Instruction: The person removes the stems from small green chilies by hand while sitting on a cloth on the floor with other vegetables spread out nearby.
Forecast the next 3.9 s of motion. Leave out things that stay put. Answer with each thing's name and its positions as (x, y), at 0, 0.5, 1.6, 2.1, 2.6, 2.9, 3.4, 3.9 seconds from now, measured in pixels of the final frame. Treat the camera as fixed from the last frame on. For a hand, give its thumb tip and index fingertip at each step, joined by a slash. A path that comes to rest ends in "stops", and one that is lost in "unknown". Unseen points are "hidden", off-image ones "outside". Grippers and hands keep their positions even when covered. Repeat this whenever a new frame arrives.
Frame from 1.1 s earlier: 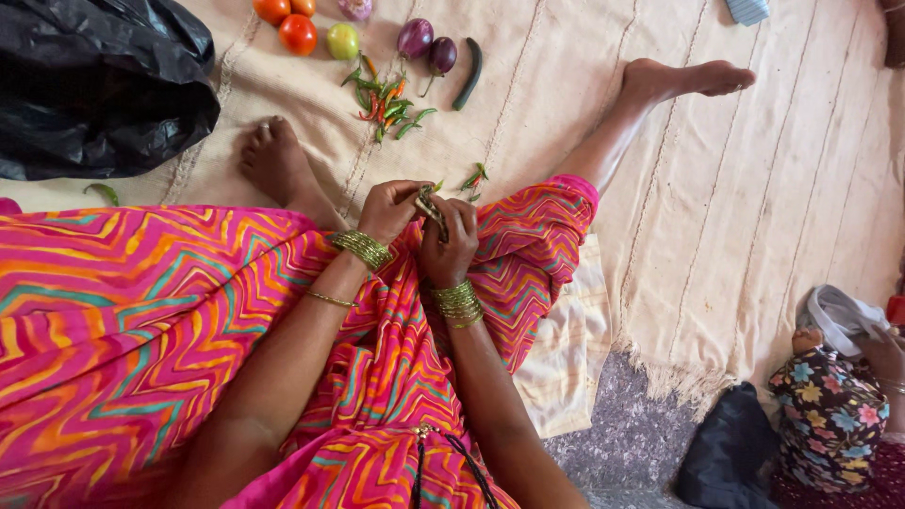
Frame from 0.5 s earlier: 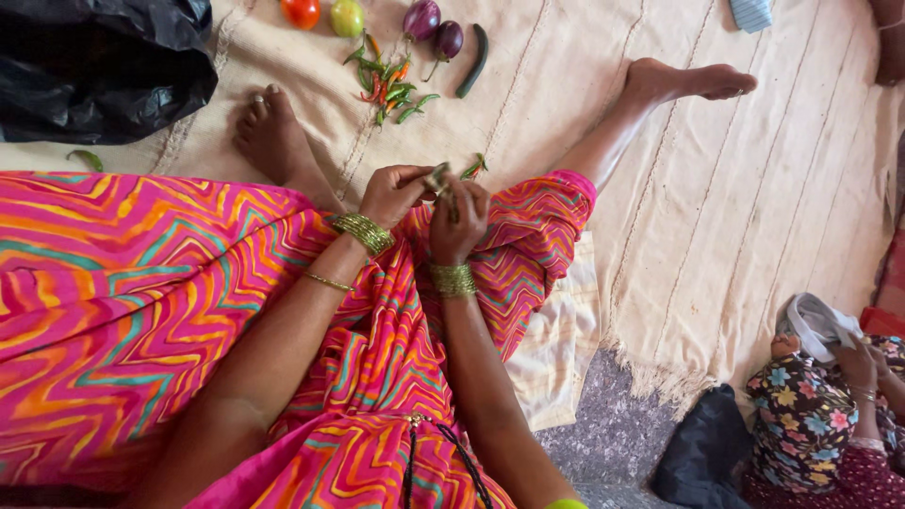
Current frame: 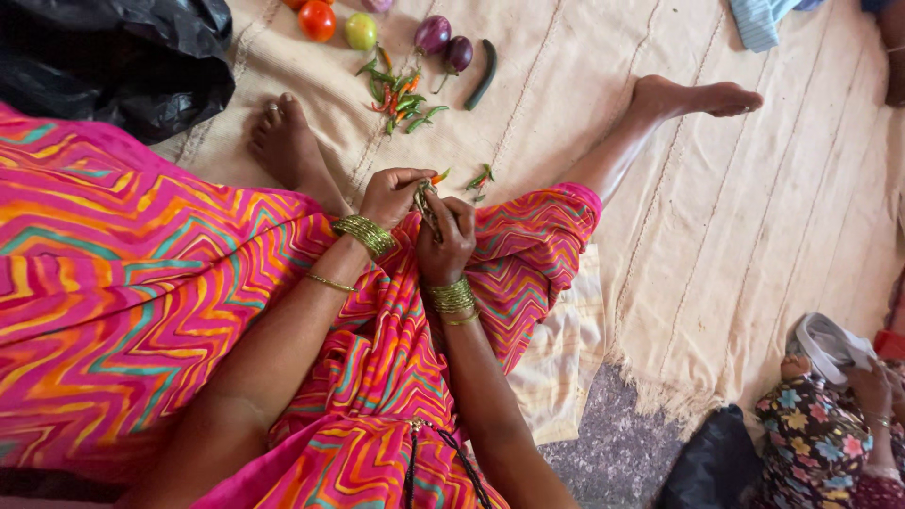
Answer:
small orange chili: (438, 178) (446, 182) hidden hidden hidden (439, 196) (426, 173) (413, 150)
small dark green crumpled bundle: (426, 206) (436, 201) (447, 198) (446, 200) (442, 204) (471, 200) (461, 205) (460, 199)
left hand: (427, 181)/(435, 175) (429, 183)/(439, 179) (435, 196)/(449, 186) (433, 190)/(448, 179) (434, 188)/(451, 178) (442, 199)/(452, 190) (436, 200)/(441, 191) (407, 156)/(415, 146)
right hand: (436, 215)/(434, 192) (442, 212)/(442, 190) (455, 203)/(456, 183) (452, 205)/(454, 186) (450, 214)/(451, 187) (465, 203)/(473, 187) (458, 205)/(469, 190) (456, 197)/(465, 183)

